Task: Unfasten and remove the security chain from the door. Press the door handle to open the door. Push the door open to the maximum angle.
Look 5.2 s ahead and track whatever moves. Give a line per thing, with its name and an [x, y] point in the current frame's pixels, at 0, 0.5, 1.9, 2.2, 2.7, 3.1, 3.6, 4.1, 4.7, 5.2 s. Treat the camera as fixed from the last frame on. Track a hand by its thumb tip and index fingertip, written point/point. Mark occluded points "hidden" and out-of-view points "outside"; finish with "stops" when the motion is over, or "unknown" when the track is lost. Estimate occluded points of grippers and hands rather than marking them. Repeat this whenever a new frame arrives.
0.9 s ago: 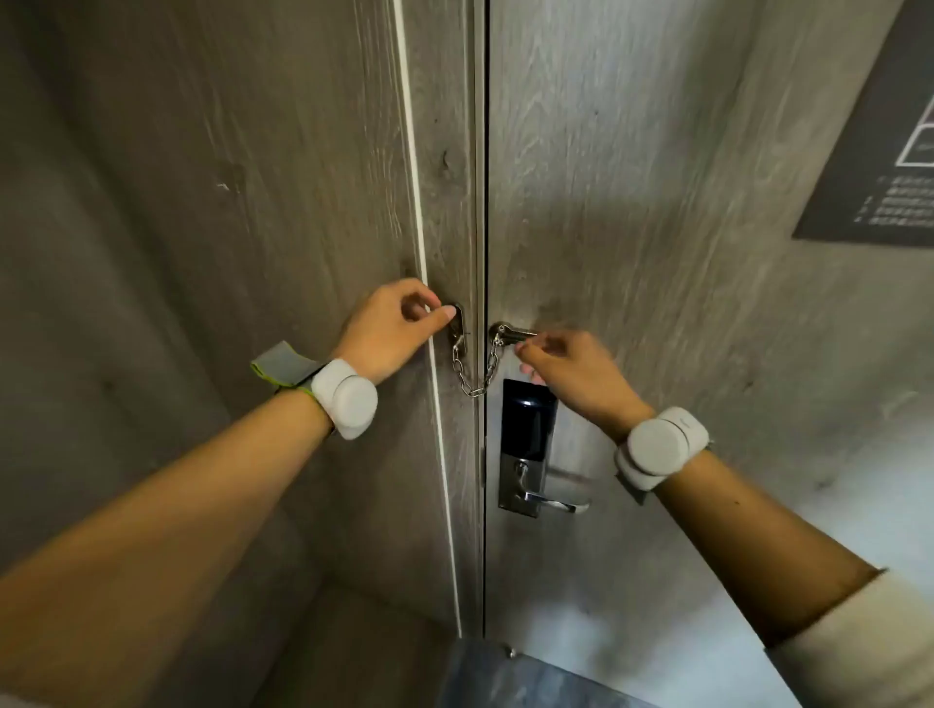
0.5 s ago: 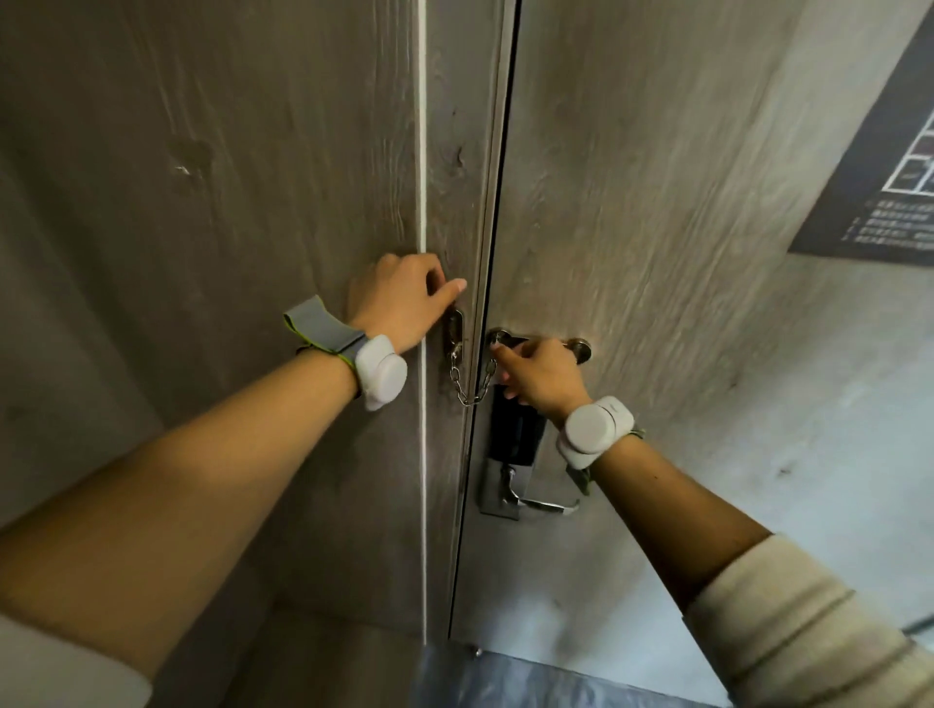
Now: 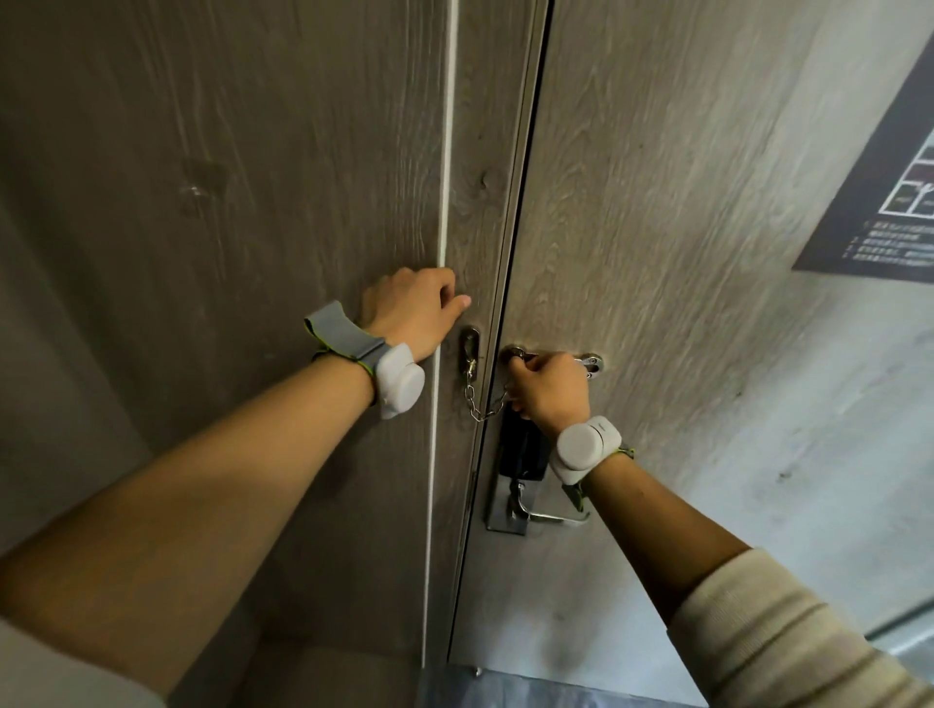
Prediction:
metal security chain: [479, 415] [515, 403] [468, 412] [466, 422] stops
silver lever door handle: [547, 517] [547, 517] [547, 517] [543, 513] [534, 504] [543, 528] [544, 599] stops
gray-brown wooden door: [693, 365] [693, 365] [693, 365] [693, 365] [623, 423] [643, 446] [725, 484] outside hidden hidden
left hand: [472, 294]/[444, 310] [472, 294]/[444, 312] [467, 301]/[454, 314] [466, 331]/[458, 334] [412, 513]/[417, 522] [419, 529]/[429, 538] [484, 494]/[476, 478] [541, 705]/[520, 640] outside unknown
right hand: [514, 359]/[516, 397] [569, 369]/[567, 401] [452, 461]/[433, 477] [513, 464]/[515, 497] [509, 484]/[508, 528] [517, 529]/[529, 567] [601, 631]/[591, 614] outside unknown

